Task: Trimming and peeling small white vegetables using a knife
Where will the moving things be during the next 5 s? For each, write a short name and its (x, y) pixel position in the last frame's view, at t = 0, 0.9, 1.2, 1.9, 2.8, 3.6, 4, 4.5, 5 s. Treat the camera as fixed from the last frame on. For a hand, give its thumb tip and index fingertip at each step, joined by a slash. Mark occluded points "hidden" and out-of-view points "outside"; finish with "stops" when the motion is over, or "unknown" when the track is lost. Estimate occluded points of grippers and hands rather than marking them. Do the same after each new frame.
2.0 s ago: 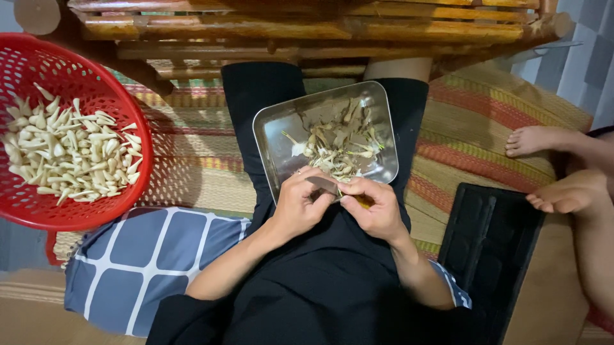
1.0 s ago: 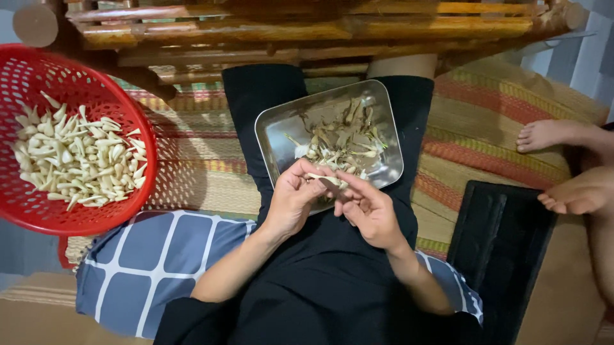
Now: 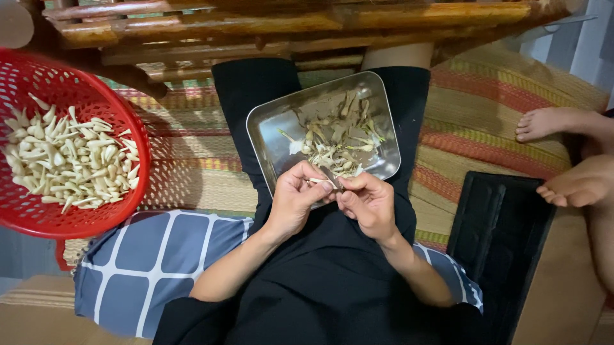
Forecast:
small knife with yellow handle: (342, 190) (352, 187) (352, 194) (351, 189) (339, 190) (372, 151) (374, 153) (377, 157) (380, 160)
small white scallion bulb: (324, 183) (322, 174) (323, 175) (323, 172) (322, 178) (344, 149) (345, 137) (346, 122) (346, 154)
left hand: (333, 185)/(323, 182) (323, 177)/(317, 169) (325, 179)/(313, 174) (322, 178)/(314, 174) (330, 183)/(319, 178) (346, 148)/(353, 143) (349, 140)/(352, 141) (357, 124)/(353, 115) (365, 162)/(358, 147)
right hand: (342, 193)/(340, 183) (349, 195)/(343, 162) (341, 196)/(336, 170) (354, 190)/(343, 168) (340, 197)/(332, 180) (373, 154)/(366, 142) (348, 144)/(361, 153) (383, 121)/(374, 109) (379, 163)/(372, 138)

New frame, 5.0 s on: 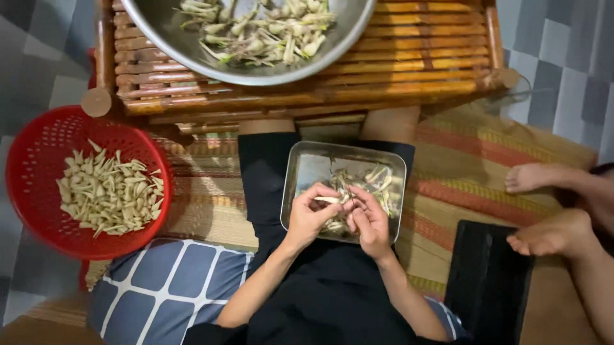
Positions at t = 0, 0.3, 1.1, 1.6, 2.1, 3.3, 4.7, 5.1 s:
small knife with yellow handle: (357, 206) (369, 219) (382, 227) (374, 236) (388, 226) (369, 233) stops
small white scallion bulb: (329, 199) (345, 206) (361, 217) (357, 222) (361, 224) (353, 211) stops
left hand: (344, 207)/(339, 194) (351, 208)/(361, 200) (359, 216)/(357, 214) (351, 223)/(348, 221) (359, 227)/(360, 218) (357, 214)/(358, 209) (353, 211)/(353, 206) (351, 210)/(350, 207)
right hand: (355, 208)/(351, 187) (370, 228)/(362, 204) (361, 224)/(362, 217) (357, 228)/(360, 228) (360, 228)/(361, 227) (378, 246)/(367, 221) stops

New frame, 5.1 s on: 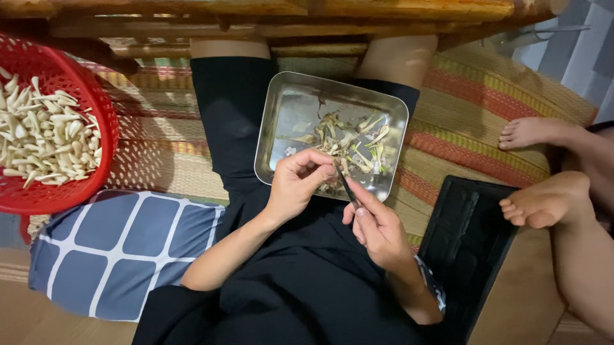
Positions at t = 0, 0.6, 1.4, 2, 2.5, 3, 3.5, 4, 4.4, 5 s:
small knife with yellow handle: (353, 196) (353, 194) (360, 190) (373, 186) (372, 190) (373, 191) (372, 189) (371, 190) (375, 189) (367, 195)
small white scallion bulb: (333, 166) (335, 169) (340, 177) (345, 179) (344, 181) (346, 179) (348, 181) (352, 182) (350, 180) (345, 184)
left hand: (334, 169)/(334, 164) (338, 172)/(338, 165) (337, 179)/(336, 176) (342, 180)/(342, 173) (346, 181)/(346, 175) (342, 185)/(345, 168) (348, 185)/(346, 186) (347, 184)/(349, 181) (345, 185)/(343, 176) (341, 187)/(339, 184)
right hand: (362, 209)/(349, 181) (360, 204)/(350, 175) (340, 180)/(345, 177) (346, 184)/(352, 182) (347, 188)/(348, 185) (350, 185)/(347, 181) (357, 182)/(345, 185) (359, 180)/(344, 194) (349, 184)/(356, 182) (353, 187)/(344, 180)

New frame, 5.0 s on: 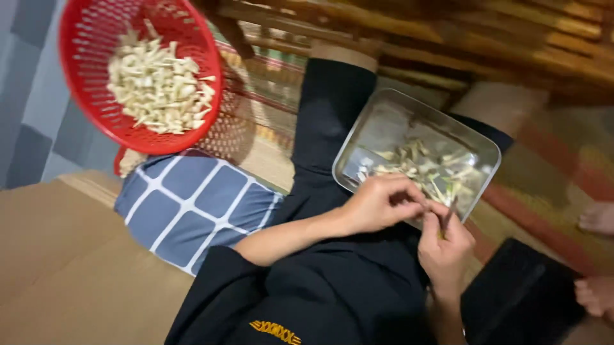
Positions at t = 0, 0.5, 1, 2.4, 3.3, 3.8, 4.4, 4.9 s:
small knife with yellow handle: (445, 223) (442, 222) (443, 216) (452, 221) (450, 218) (469, 222) (455, 231) (452, 232)
small white scallion bulb: (427, 206) (417, 205) (422, 200) (425, 203) (424, 208) (442, 208) (427, 207) (423, 210)
left hand: (423, 207)/(422, 204) (412, 206)/(410, 197) (422, 205)/(420, 195) (422, 208)/(420, 202) (421, 213)/(413, 212) (412, 196)/(408, 183) (422, 206)/(429, 202) (414, 206)/(416, 204)
right hand: (432, 211)/(425, 202) (420, 209)/(420, 204) (426, 204)/(420, 198) (432, 202)/(430, 194) (429, 205)/(423, 197) (445, 208)/(442, 202) (428, 206)/(430, 202) (426, 205)/(423, 205)

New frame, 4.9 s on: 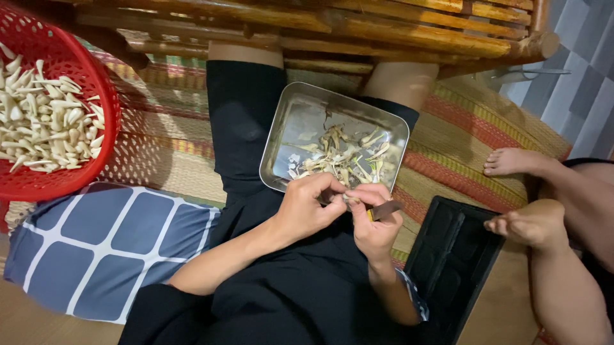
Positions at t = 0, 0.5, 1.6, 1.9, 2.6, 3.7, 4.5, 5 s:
small knife with yellow handle: (377, 213) (384, 210) (387, 204) (380, 207) (383, 213) (388, 222) (385, 204) (393, 200)
small white scallion bulb: (349, 197) (353, 195) (361, 196) (353, 194) (345, 199) (350, 196) (351, 203) (330, 171)
left hand: (341, 196)/(342, 193) (347, 196)/(347, 192) (347, 196)/(350, 184) (343, 193)/(344, 189) (339, 196)/(336, 191) (345, 197)/(342, 196) (340, 196)/(338, 195) (333, 177)/(334, 174)
right hand: (350, 193)/(348, 193) (353, 191)/(354, 189) (365, 194)/(361, 198) (354, 200)/(356, 185) (348, 202)/(352, 200) (353, 198)/(357, 198) (354, 203)/(356, 197) (364, 191)/(371, 191)

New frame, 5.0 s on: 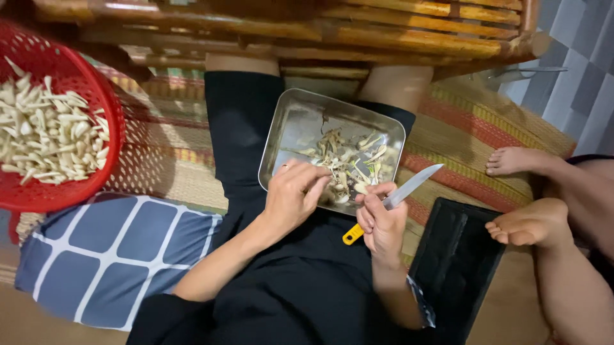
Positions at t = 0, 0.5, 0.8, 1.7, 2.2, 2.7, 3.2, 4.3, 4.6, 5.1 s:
small knife with yellow handle: (391, 201) (397, 185) (347, 143) (388, 132) (373, 166) (362, 209) (352, 207) (353, 209) (347, 204) (344, 197)
small unpeeled scallion bulb: hidden hidden hidden (356, 123) (362, 143) (347, 180) (337, 185) stops
left hand: (331, 180)/(332, 177) (93, 155)/(102, 129) (248, 155)/(239, 125) (360, 134)/(355, 107) (363, 148)/(366, 136) (347, 188)/(346, 172) (346, 197)/(338, 190) (338, 187)/(335, 178) (337, 192)/(334, 186) (343, 194)/(336, 193)
right hand: (362, 193)/(370, 192) (373, 182)/(372, 172) (339, 151)/(339, 138) (367, 129)/(361, 113) (371, 173)/(371, 141) (360, 216)/(359, 179) (347, 211)/(348, 186) (350, 215)/(352, 184) (343, 210)/(346, 190) (342, 204)/(346, 193)

